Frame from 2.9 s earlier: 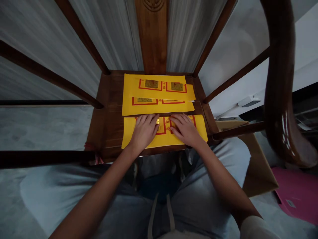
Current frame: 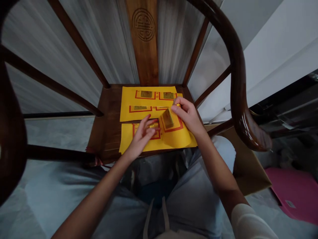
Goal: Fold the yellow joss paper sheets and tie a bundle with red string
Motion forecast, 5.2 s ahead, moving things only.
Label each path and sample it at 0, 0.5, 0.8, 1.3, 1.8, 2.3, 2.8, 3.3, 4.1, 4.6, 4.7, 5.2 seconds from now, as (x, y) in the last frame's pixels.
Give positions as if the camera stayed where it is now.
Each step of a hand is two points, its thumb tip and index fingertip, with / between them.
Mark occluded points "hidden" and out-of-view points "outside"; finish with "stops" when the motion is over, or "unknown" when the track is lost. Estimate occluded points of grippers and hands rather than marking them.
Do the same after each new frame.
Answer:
yellow joss paper sheet with gold foil: (170, 123) (169, 133) (163, 130) (168, 133) (168, 133) (161, 136) (162, 136) (160, 136) (162, 136) (162, 131) (162, 131) (164, 134)
left hand: (152, 128)/(150, 114) (151, 127)/(146, 115) (152, 129)/(143, 116) (151, 127)/(147, 126) (151, 126)/(148, 125) (146, 124)/(144, 123) (145, 125)/(144, 123) (145, 126)/(144, 122) (147, 126)/(142, 124) stops
right hand: (171, 105)/(178, 111) (177, 120)/(182, 118) (171, 119)/(173, 113) (172, 121)/(176, 116) (173, 123)/(178, 117) (176, 122)/(179, 124) (177, 123)/(180, 123) (175, 125)/(179, 125) (177, 120)/(179, 117) (178, 122)/(179, 125) (179, 123)/(179, 125) (182, 119)/(181, 123)

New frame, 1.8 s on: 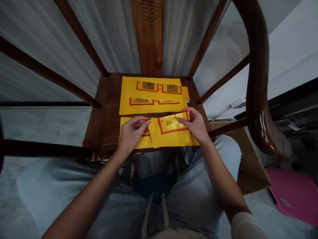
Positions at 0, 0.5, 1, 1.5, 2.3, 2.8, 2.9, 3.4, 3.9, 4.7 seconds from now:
yellow joss paper sheet with gold foil: (170, 129) (163, 132) (163, 132) (162, 132) (163, 132) (164, 127) (164, 127) (167, 130) (165, 130) (161, 130)
left hand: (152, 121)/(149, 120) (146, 119)/(145, 118) (145, 120)/(145, 117) (145, 120)/(144, 117) (148, 121)/(142, 118) (145, 120)/(140, 119) (145, 121)/(139, 119) (147, 121)/(141, 119) (146, 121)/(141, 119) (142, 120)/(140, 118)
right hand: (177, 118)/(182, 113) (179, 118)/(183, 120) (180, 119)/(184, 119) (178, 121)/(182, 122) (181, 116)/(183, 112) (182, 119)/(183, 121) (184, 119)/(183, 121) (188, 115)/(186, 120) (185, 117)/(184, 119) (174, 122)/(175, 123)

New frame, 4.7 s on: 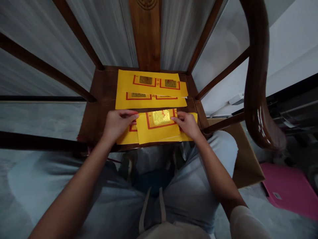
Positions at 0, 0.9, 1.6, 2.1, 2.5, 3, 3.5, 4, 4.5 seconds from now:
yellow joss paper sheet with gold foil: (158, 125) (156, 128) (156, 127) (151, 126) (150, 126) (150, 125) (151, 127) (159, 111) (145, 92)
left hand: (138, 115)/(137, 113) (162, 129)/(167, 120) (154, 126)/(147, 111) (136, 120)/(132, 114) (133, 118)/(133, 115) (131, 116)/(135, 114) (136, 118)/(136, 118) (141, 92)/(143, 90) (116, 75)/(121, 74)
right hand: (171, 117)/(172, 118) (167, 131)/(162, 117) (178, 136)/(171, 132) (169, 119)/(167, 112) (169, 120)/(165, 112) (171, 120)/(164, 108) (171, 119)/(162, 112) (178, 119)/(170, 94) (155, 121)/(150, 102)

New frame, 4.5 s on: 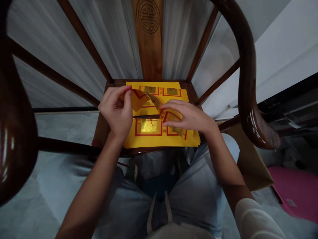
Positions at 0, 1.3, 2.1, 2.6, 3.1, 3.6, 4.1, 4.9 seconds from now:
stack of yellow joss paper: (161, 132) (161, 132) (164, 134) (164, 134) (161, 112) (159, 111) (161, 112) (162, 112)
yellow joss paper sheet with gold foil: (152, 102) (170, 104) (168, 105) (165, 107) (150, 102) hidden hidden hidden
left hand: (129, 89)/(133, 88) (166, 123)/(164, 114) (164, 128)/(161, 123) (165, 129)/(163, 125) (166, 116)/(167, 113) (152, 117)/(153, 110) (150, 119)/(149, 111) (131, 108)/(127, 99)
right hand: (160, 126)/(155, 109) (174, 98)/(171, 97) (170, 99)/(165, 98) (169, 104)/(163, 104) (168, 118)/(167, 115) (171, 110)/(162, 109) (168, 115)/(165, 108) (165, 117)/(164, 110)

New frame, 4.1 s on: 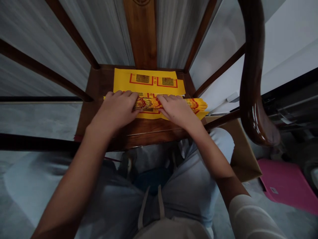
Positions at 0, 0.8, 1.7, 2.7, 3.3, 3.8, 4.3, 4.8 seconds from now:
left hand: (141, 112)/(139, 103) (116, 99)/(112, 88) (104, 98)/(107, 106) (98, 96)/(102, 105) (92, 97)/(99, 106) (92, 98)/(104, 107) (89, 98)/(102, 106) (105, 101)/(103, 102)
right hand: (161, 108)/(157, 100) (158, 110)/(157, 102) (163, 113)/(163, 100) (196, 105)/(205, 92) unknown

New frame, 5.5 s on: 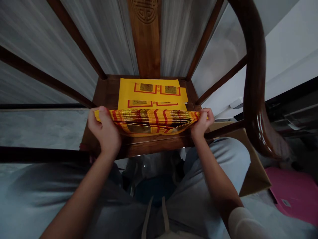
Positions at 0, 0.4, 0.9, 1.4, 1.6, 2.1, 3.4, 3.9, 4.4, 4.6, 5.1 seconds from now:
stack of yellow joss paper: (154, 121) (156, 124) (157, 120) (152, 119) (152, 117) (157, 108) (155, 131) (152, 130) (151, 126) (152, 128) (154, 132)
left hand: (103, 106)/(107, 118) (103, 110)/(108, 122) (97, 102)/(108, 116) (96, 110)/(110, 121) (86, 101)/(106, 109) (107, 105)/(134, 103) (150, 123)/(151, 118) (149, 122)/(148, 116) (147, 115)/(147, 114) (148, 116)/(148, 116) (151, 120)/(150, 116)
right hand: (203, 110)/(201, 116) (201, 110)/(198, 116) (161, 129)/(162, 101) (153, 125)/(155, 117) (154, 121)/(163, 121) (161, 96)/(159, 102) (155, 125)/(159, 118) (156, 132)/(159, 117) (152, 131)/(160, 110) (154, 131)/(160, 112) (157, 125)/(164, 109)

